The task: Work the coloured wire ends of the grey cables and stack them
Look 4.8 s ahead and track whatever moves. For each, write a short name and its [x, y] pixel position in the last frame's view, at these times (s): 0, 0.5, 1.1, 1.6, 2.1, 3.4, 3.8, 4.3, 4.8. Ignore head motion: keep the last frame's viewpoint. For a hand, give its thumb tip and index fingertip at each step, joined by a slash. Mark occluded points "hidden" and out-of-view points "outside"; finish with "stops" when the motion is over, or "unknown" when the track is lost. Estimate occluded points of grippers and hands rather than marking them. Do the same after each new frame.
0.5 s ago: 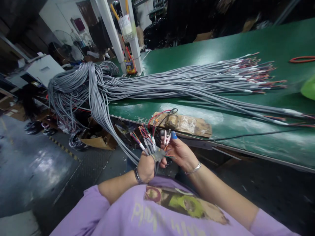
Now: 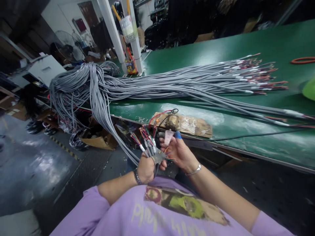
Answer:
bunch of grey cables with coloured wire ends: [150, 149] [149, 148] [150, 148] [152, 147] [152, 146] [153, 144] [153, 145] [156, 156] [152, 154]
left hand: [167, 151]/[163, 159] [165, 150]/[163, 157] [167, 149]/[164, 157] [168, 149]/[165, 156] [167, 150]/[164, 156] [169, 149]/[164, 153] [170, 150]/[163, 155] [176, 164]/[167, 171] [170, 158]/[163, 167]
right hand: [174, 130]/[164, 136] [171, 131]/[164, 136] [170, 132]/[163, 135] [171, 133]/[164, 135] [167, 133]/[165, 135] [169, 133]/[162, 136] [173, 134]/[165, 141] [163, 157]/[166, 158] [167, 150]/[170, 152]

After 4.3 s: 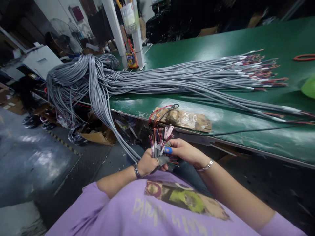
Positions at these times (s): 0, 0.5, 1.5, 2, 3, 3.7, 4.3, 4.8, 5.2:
bunch of grey cables with coloured wire ends: [156, 150] [152, 148] [152, 142] [152, 139] [150, 147] [150, 148] [148, 148] [147, 144] [151, 140]
left hand: [175, 157]/[166, 164] [169, 151]/[162, 160] [169, 145]/[164, 154] [166, 145]/[162, 148] [167, 151]/[162, 160] [167, 150]/[162, 159] [163, 147]/[159, 155] [164, 143]/[161, 152] [169, 140]/[164, 149]
right hand: [163, 150]/[165, 152] [167, 145]/[169, 146] [174, 124]/[164, 133] [170, 126]/[161, 132] [171, 147]/[169, 152] [166, 141]/[167, 146] [160, 146]/[163, 150] [171, 130]/[167, 139] [172, 125]/[159, 135]

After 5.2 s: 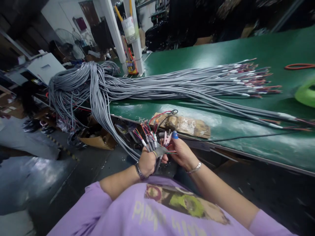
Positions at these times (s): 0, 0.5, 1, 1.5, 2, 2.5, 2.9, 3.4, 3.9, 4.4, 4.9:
bunch of grey cables with coloured wire ends: [151, 146] [153, 147] [150, 149] [152, 146] [149, 150] [150, 148] [152, 149] [151, 150] [156, 156] [151, 150] [154, 146]
left hand: [169, 146]/[164, 155] [170, 150]/[165, 156] [167, 151]/[164, 156] [169, 148]/[164, 156] [167, 151]/[164, 159] [167, 146]/[163, 155] [169, 148]/[166, 157] [167, 148]/[164, 157] [176, 161]/[168, 167] [167, 149]/[165, 155] [172, 145]/[166, 154]
right hand: [172, 131]/[159, 141] [173, 131]/[160, 137] [171, 133]/[161, 136] [170, 131]/[158, 138] [170, 133]/[165, 137] [171, 133]/[159, 140] [170, 132]/[157, 136] [177, 133]/[164, 139] [165, 156]/[166, 159] [170, 135]/[166, 143] [171, 131]/[163, 141]

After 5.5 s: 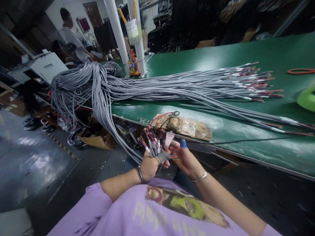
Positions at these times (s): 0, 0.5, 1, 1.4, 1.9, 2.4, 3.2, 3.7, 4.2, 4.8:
bunch of grey cables with coloured wire ends: [154, 150] [154, 154] [149, 152] [147, 152] [150, 154] [153, 156] [152, 147] stops
left hand: [171, 151]/[167, 156] [172, 157]/[167, 163] [166, 153]/[163, 162] [163, 150]/[160, 158] [166, 155]/[161, 164] [172, 161]/[162, 168] [169, 149]/[164, 158] [169, 150]/[164, 159] [168, 151]/[164, 161] [168, 149]/[164, 158]
right hand: [182, 141]/[167, 146] [167, 154]/[169, 158] [162, 151]/[166, 156] [163, 151]/[168, 156] [167, 148]/[167, 149] [162, 152]/[164, 146] [172, 134]/[161, 141] [171, 133]/[164, 138] stops

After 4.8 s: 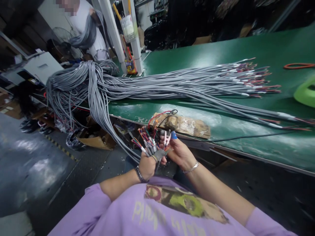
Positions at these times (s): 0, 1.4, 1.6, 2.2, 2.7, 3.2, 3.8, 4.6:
bunch of grey cables with coloured wire ends: [150, 149] [147, 153] [147, 151] [151, 148] [147, 154] [149, 154] [149, 155] [151, 155]
left hand: [167, 148]/[163, 157] [164, 152]/[161, 162] [164, 149]/[162, 158] [167, 147]/[163, 156] [164, 153]/[160, 161] [165, 156]/[160, 165] [164, 158]/[161, 167] [167, 163]/[159, 170]
right hand: [168, 131]/[162, 136] [170, 132]/[165, 136] [169, 133]/[165, 136] [170, 133]/[160, 137] [169, 150]/[163, 150] [165, 149]/[167, 150] [163, 156]/[165, 157] [163, 152]/[168, 155]

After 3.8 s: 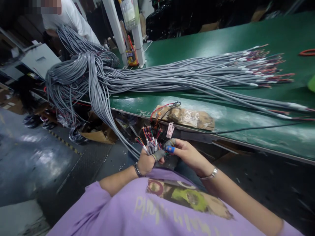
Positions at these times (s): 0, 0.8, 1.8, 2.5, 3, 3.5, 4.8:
bunch of grey cables with coloured wire ends: [151, 147] [153, 147] [153, 145] [154, 145] [152, 137] [152, 135] [158, 149]
left hand: [167, 150]/[163, 158] [170, 154]/[162, 161] [171, 146]/[163, 155] [171, 147]/[165, 156] [166, 142]/[163, 147] [167, 138]/[162, 143] [174, 156]/[166, 162]
right hand: [165, 148]/[168, 149] [165, 145]/[170, 147] [167, 142]/[170, 147] [166, 143]/[167, 145] [172, 128]/[168, 135] [172, 123]/[164, 131] [165, 149]/[168, 152]

